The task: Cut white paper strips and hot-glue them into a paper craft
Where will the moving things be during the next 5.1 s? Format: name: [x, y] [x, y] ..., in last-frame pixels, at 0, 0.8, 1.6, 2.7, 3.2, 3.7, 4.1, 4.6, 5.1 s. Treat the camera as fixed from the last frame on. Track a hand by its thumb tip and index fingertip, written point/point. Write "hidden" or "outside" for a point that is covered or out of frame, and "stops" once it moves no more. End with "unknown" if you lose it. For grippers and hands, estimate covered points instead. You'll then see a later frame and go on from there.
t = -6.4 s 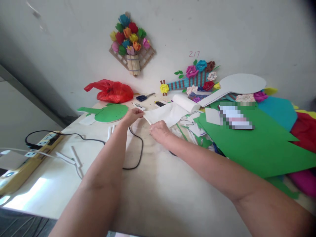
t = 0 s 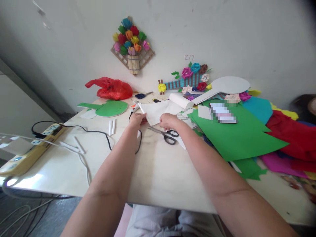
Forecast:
black-handled scissors: [165, 134] [165, 134] [165, 134] [165, 134] [164, 136] [166, 131] [168, 126] [156, 120] [163, 121]
left hand: [147, 114]/[145, 116] [147, 111]/[146, 112] [146, 111]/[146, 112] [146, 113]/[145, 113] [146, 112]/[145, 112] [145, 112]/[145, 112] stops
right hand: [163, 127]/[163, 130] [150, 116]/[150, 120] [150, 118]/[150, 118] [165, 132]/[166, 131] [167, 137]/[165, 133] unknown

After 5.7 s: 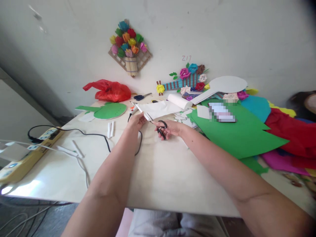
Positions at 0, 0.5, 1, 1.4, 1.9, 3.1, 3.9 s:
black-handled scissors: [157, 126] [156, 125] [156, 125] [156, 124] [155, 124] [152, 123] [151, 121]
right hand: [153, 121]/[156, 130] [152, 121]/[154, 129] [151, 123]/[154, 129] [150, 121]/[153, 128] [149, 122]/[153, 128] [146, 122]/[151, 126] [144, 120]/[151, 126]

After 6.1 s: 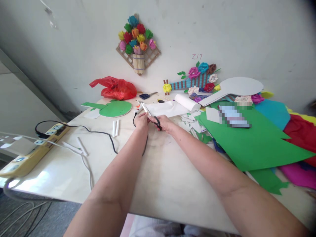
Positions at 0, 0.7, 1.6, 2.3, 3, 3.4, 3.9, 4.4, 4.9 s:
black-handled scissors: [155, 119] [154, 118] [153, 116] [153, 114] [152, 114] [151, 114] [151, 113] stops
right hand: [147, 115]/[152, 123] [147, 113]/[151, 120] [146, 114]/[150, 120] [146, 112]/[150, 117] [146, 111]/[150, 117] [145, 113]/[150, 118] [145, 110]/[149, 116] [145, 112]/[149, 116] [145, 109]/[149, 114]

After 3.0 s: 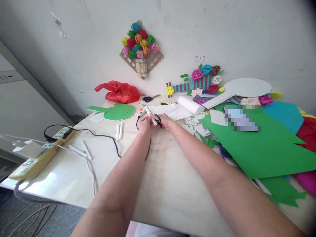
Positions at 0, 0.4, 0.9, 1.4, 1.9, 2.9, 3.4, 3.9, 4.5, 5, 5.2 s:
thin rolled white paper tube: [151, 115] [150, 115] [151, 116] [151, 116] [151, 116] [152, 117] [152, 117] [138, 109] [136, 105] [129, 109] [127, 111]
black-handled scissors: [155, 117] [155, 117] [154, 117] [154, 117] [153, 114] [153, 114] [157, 112] [157, 109] [166, 117] [167, 123] [167, 123]
left hand: [152, 117]/[150, 116] [151, 118]/[150, 116] [151, 117]/[150, 117] [151, 117]/[150, 116] [151, 117]/[150, 117] [153, 117]/[151, 117] [153, 117]/[151, 117] [141, 109]/[138, 110] [138, 107]/[135, 107] [131, 111]/[130, 111] [129, 112]/[128, 113]
right hand: [149, 115]/[153, 121] [148, 116]/[153, 121] [148, 113]/[152, 119] [148, 115]/[152, 119] [148, 112]/[152, 117] [149, 112]/[154, 117] [154, 107]/[154, 113] [155, 103]/[155, 111] [166, 122]/[168, 118] [149, 122]/[150, 120] [142, 118]/[144, 119]

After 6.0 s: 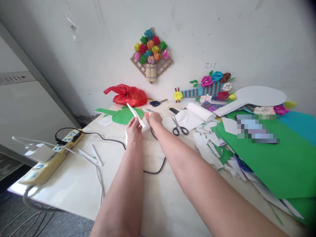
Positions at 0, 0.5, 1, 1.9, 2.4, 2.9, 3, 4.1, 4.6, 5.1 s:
thin rolled white paper tube: [136, 115] [138, 116] [154, 114] [166, 124] [167, 127] [168, 128] [169, 128] stops
white hot glue gun: [150, 113] [155, 107] [188, 110] [202, 134] [201, 133] [202, 136] [202, 137] stops
left hand: [138, 117]/[136, 117] [141, 118]/[138, 117] [158, 119]/[154, 117] [167, 128]/[165, 126] [167, 130]/[167, 128] [168, 131]/[168, 129] [168, 132]/[169, 129] [170, 133]/[170, 131] stops
right hand: [147, 116]/[150, 117] [152, 110]/[152, 112] [177, 121]/[178, 118] [190, 136]/[187, 137] [187, 136]/[185, 139] [191, 137]/[188, 140] [190, 138]/[189, 141] [189, 138]/[192, 145] [189, 140]/[193, 145] [191, 137]/[193, 144]

